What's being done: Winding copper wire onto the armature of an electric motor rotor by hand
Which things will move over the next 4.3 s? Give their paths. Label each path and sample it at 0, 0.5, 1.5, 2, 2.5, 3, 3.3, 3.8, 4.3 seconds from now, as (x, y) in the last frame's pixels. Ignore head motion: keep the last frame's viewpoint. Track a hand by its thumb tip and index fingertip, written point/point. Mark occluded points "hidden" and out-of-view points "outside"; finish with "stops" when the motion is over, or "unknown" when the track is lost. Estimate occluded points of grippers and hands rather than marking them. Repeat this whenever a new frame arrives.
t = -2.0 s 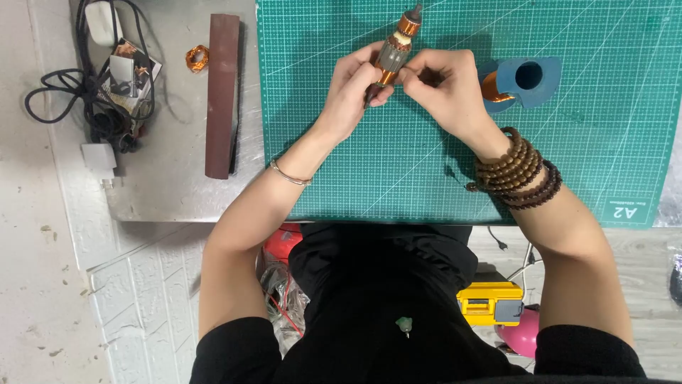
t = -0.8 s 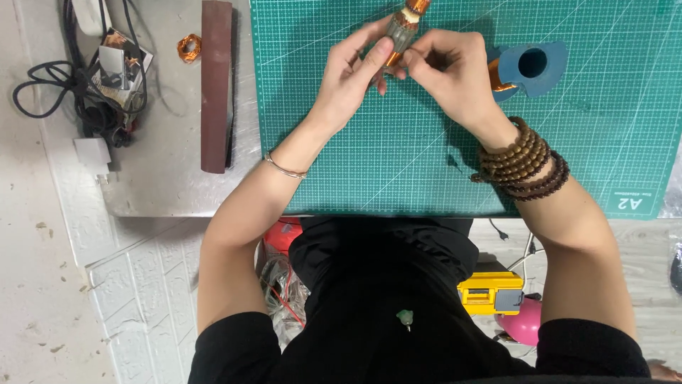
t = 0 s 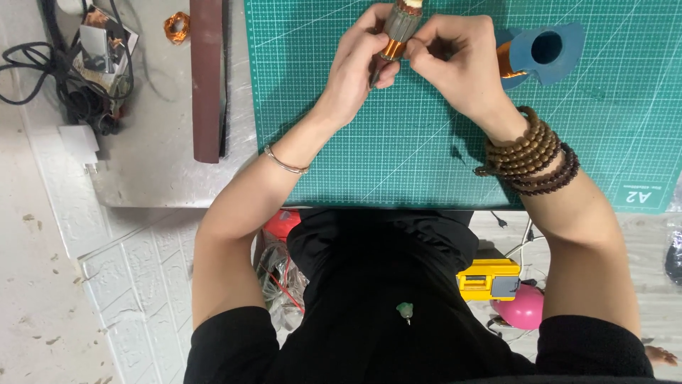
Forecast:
copper-wound motor rotor: (401, 26) (395, 33) (397, 29) (396, 27) (408, 15) (401, 17) (393, 5) outside outside
blue spool of copper wire: (526, 57) (526, 57) (526, 57) (526, 57) (526, 57) (526, 57) (526, 57) (540, 73) (601, 53)
left hand: (386, 36)/(406, 29) (382, 45)/(396, 33) (383, 50)/(397, 37) (383, 42)/(399, 32) (398, 29)/outside (407, 36)/(415, 3) (399, 28)/outside (374, 8)/outside (370, 4)/outside
right hand: (404, 41)/(410, 59) (403, 48)/(410, 67) (403, 46)/(404, 64) (403, 45)/(402, 63) (406, 40)/(407, 60) (404, 31)/(414, 59) (420, 62)/(431, 25) (542, 64)/(554, 54) (581, 45)/(611, 58)

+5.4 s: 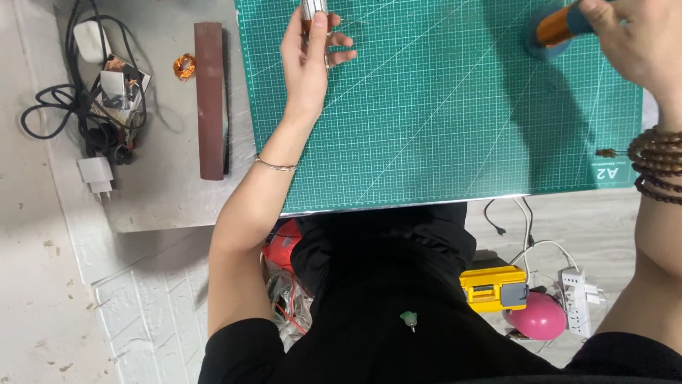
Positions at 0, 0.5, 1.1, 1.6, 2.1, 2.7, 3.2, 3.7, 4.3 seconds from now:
copper-wound motor rotor: (313, 11) (354, 27) (352, 18) (352, 29) (348, 33) (347, 36) (349, 29) stops
blue spool of copper wire: (562, 26) (559, 13) outside stops
left hand: (322, 20)/(327, 2) (355, 39)/(368, 24) (353, 33)/(365, 20) (343, 28)/(360, 16) (336, 26)/(352, 34) (339, 42)/(347, 47) (346, 47)/(366, 24) (350, 39)/(363, 16) (350, 42)/(361, 13)

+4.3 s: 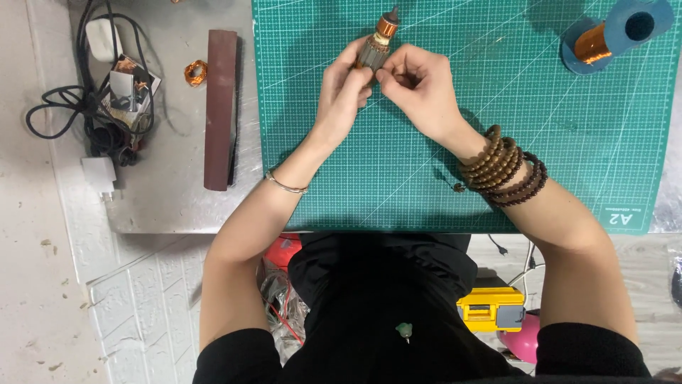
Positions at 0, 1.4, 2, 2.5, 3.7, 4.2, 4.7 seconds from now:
left hand: (370, 71)/(384, 42) (374, 78)/(391, 54) (369, 56)/(393, 46) (363, 54)/(384, 34) (368, 61)/(384, 31) (362, 56)/(384, 37) (368, 59)/(385, 52)

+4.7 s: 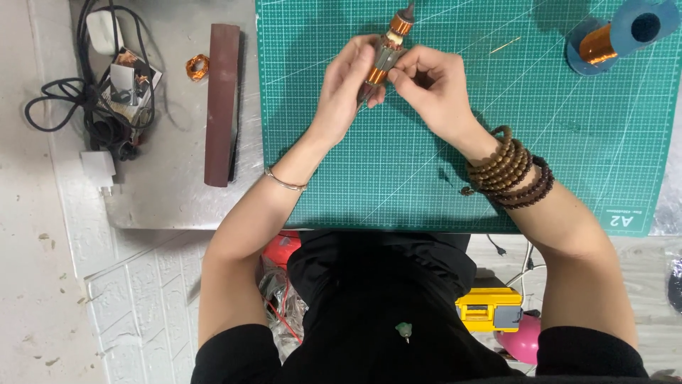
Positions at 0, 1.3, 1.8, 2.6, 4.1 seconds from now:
left hand: (373, 54)/(390, 47) (373, 66)/(393, 54) (376, 72)/(396, 43) (377, 69)/(393, 44) (371, 66)/(390, 43)

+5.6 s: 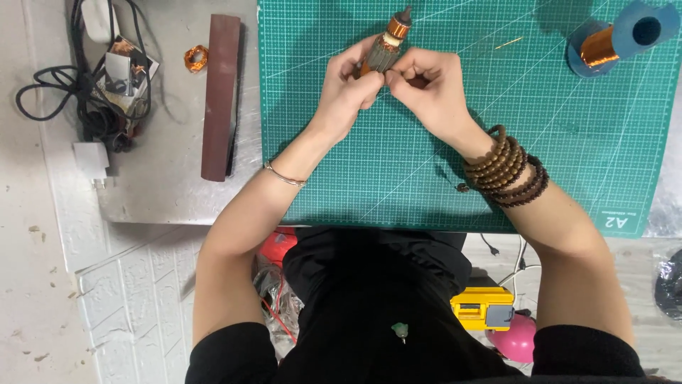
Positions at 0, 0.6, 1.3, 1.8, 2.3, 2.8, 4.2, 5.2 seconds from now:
left hand: (384, 78)/(397, 39) (383, 57)/(398, 30) (370, 50)/(389, 63) (370, 61)/(394, 43) (376, 69)/(396, 45) (384, 76)/(398, 48) (381, 67)/(391, 65) (387, 76)/(398, 61)
right hand: (384, 73)/(391, 88) (390, 60)/(396, 78) (389, 66)/(396, 85) (388, 69)/(392, 79) (388, 72)/(392, 83) (387, 75)/(393, 87) (389, 66)/(391, 85) (385, 71)/(391, 87)

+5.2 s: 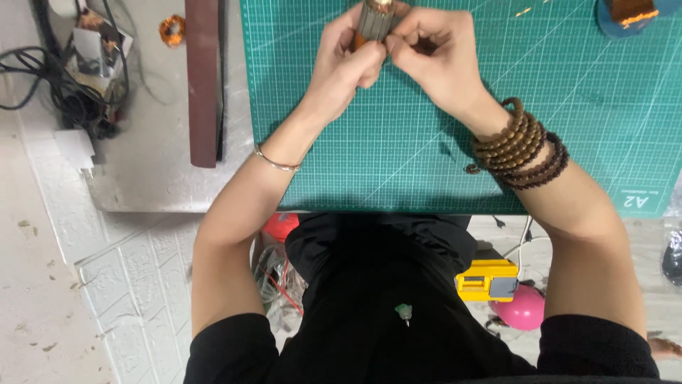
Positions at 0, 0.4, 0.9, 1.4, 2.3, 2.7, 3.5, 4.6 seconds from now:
copper-wound motor rotor: (374, 23) (384, 14) (392, 9) (393, 9) (390, 11) (388, 15) (381, 18) (382, 20)
left hand: (386, 44)/(399, 24) (385, 24)/outside (393, 31)/outside (392, 27)/outside (376, 16)/outside (376, 23)/outside (375, 34)/(397, 2) (379, 41)/(399, 7)
right hand: (385, 37)/(391, 56) (388, 32)/(396, 52) (392, 30)/(404, 52) (392, 32)/(399, 49) (390, 28)/(395, 49) (390, 31)/(399, 51) (384, 37)/(392, 59) (386, 42)/(393, 62)

